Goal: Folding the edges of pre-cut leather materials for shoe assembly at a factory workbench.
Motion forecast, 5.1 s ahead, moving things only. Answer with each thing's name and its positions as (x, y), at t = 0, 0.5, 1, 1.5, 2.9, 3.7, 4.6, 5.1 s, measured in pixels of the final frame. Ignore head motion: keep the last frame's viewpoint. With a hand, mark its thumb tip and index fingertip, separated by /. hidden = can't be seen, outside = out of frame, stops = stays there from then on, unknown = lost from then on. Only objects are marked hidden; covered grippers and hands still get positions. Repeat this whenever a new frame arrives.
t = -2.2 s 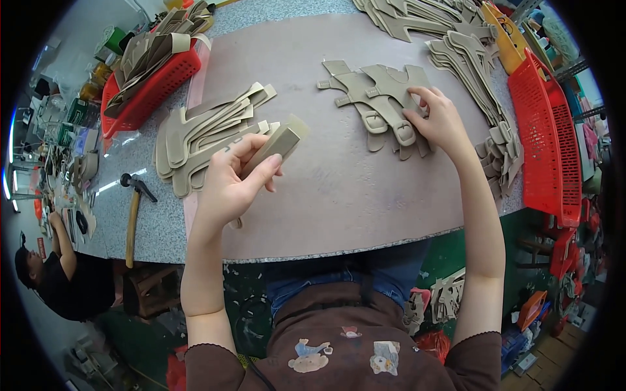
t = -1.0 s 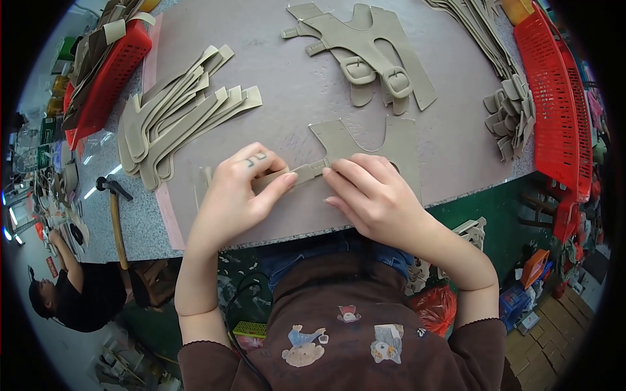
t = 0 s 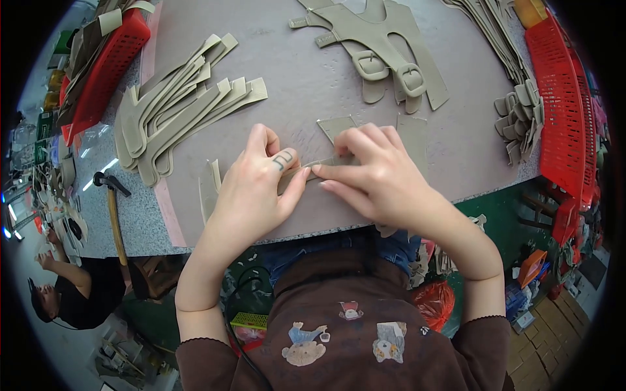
beige leather shoe upper with buckle: (342, 131) (352, 157) (354, 156) (392, 143) (392, 126) (527, 71) stops
beige leather shoe upper with buckle: (375, 34) (375, 34) (375, 34) (375, 34) (375, 34) (375, 34) (367, 151) (367, 131)
beige T-shaped leather strap: (279, 184) (251, 182) (267, 175) (226, 195) (281, 142) (485, 4) stops
left hand: (297, 176)/(290, 174) (303, 199)/(311, 170) (301, 200)/(309, 173) (359, 204)/(391, 186) (258, 171)/(259, 149) (314, 188)/(327, 175) (209, 110)/(201, 104) (211, 121)/(201, 114)
right hand: (340, 185)/(321, 152) (361, 156)/(341, 120) (361, 155)/(350, 128) (377, 221)/(399, 204) (452, 147)/(463, 138) (477, 72)/(487, 52) (365, 141)/(375, 123) (354, 147)/(356, 117)

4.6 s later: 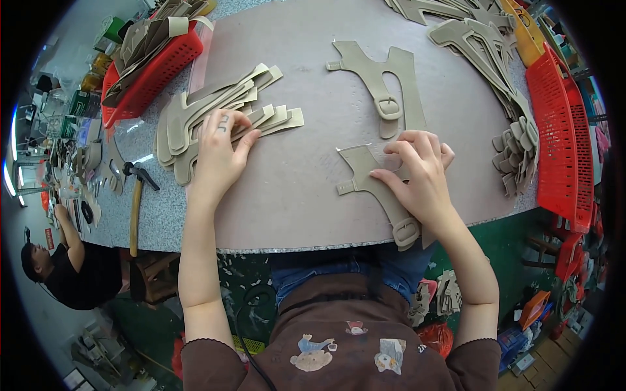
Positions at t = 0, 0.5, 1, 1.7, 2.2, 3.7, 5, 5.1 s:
beige leather shoe upper with buckle: (379, 182) (381, 164) (391, 174) (394, 176) (394, 177) (396, 167) (381, 161) (381, 163)
beige T-shaped leather strap: (235, 131) (237, 135) (299, 229) (314, 187) (316, 188) (262, 192) (279, 202) (279, 202)
left hand: (250, 131)/(244, 124) (251, 140)/(244, 133) (330, 229)/(323, 221) (327, 188)/(320, 190) (330, 189)/(319, 190) (360, 199)/(348, 199) (365, 206)/(382, 187) (363, 207)/(382, 187)
right hand: (378, 174)/(388, 158) (369, 178)/(373, 152) (334, 227)/(328, 231) (368, 211)/(360, 188) (367, 214)/(360, 190) (405, 166)/(396, 119) (380, 223)/(404, 191) (378, 223)/(401, 195)

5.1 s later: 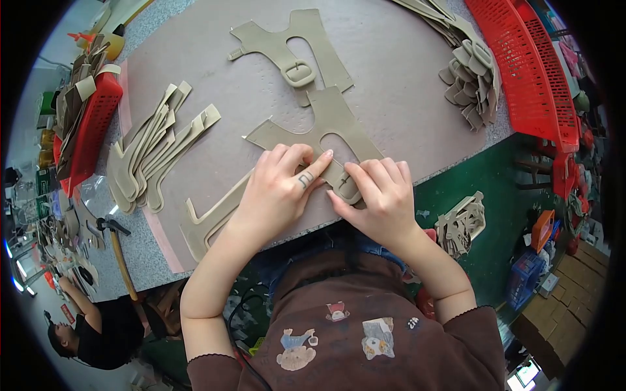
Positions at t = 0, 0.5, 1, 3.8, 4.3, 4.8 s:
beige leather shoe upper with buckle: (311, 135) (287, 151) (372, 91) (458, 33) stops
beige leather shoe upper with buckle: (276, 43) (276, 43) (276, 43) (276, 43) (309, 131) (307, 137)
beige T-shaped leather strap: (223, 208) (230, 193) (256, 68) outside stops
beige T-shaped leather strap: hidden hidden hidden (264, 252) (231, 203) (237, 194)
left hand: (311, 184)/(324, 158) (220, 218)/(210, 205) (226, 77)/(228, 58) (268, 244)/(259, 234) (243, 203)/(237, 203) (258, 187)/(256, 187)
right hand: (333, 196)/(347, 160) (329, 148)/(342, 121) (423, 101)/(437, 59) (283, 235)/(276, 233) (307, 175)/(289, 161) (308, 183)/(288, 166)

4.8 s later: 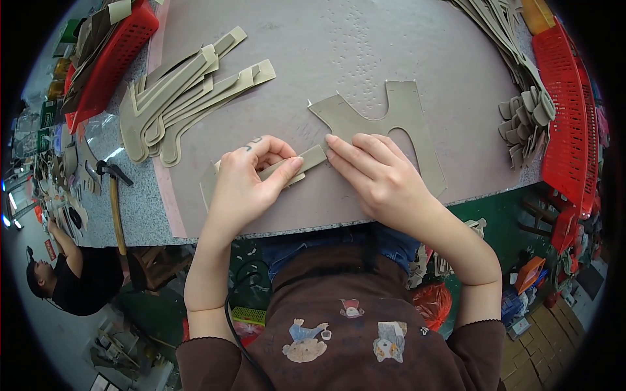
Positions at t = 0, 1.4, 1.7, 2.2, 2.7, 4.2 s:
beige leather shoe upper with buckle: (360, 127) (354, 140) (348, 141) (372, 134) (363, 146) (363, 146)
beige T-shaped leather strap: (274, 170) (288, 173) (274, 175) (245, 234) (277, 185) (494, 18)
left hand: (294, 167)/(291, 165) (291, 187)/(298, 160) (294, 189)/(302, 163) (362, 174)/(382, 163) (249, 210)/(242, 173) (414, 64)/(416, 42)
right hand: (349, 175)/(334, 152) (403, 205)/(401, 184) (394, 205)/(409, 173) (377, 200)/(398, 171) (419, 162)/(440, 135) (548, 136)/(564, 133)

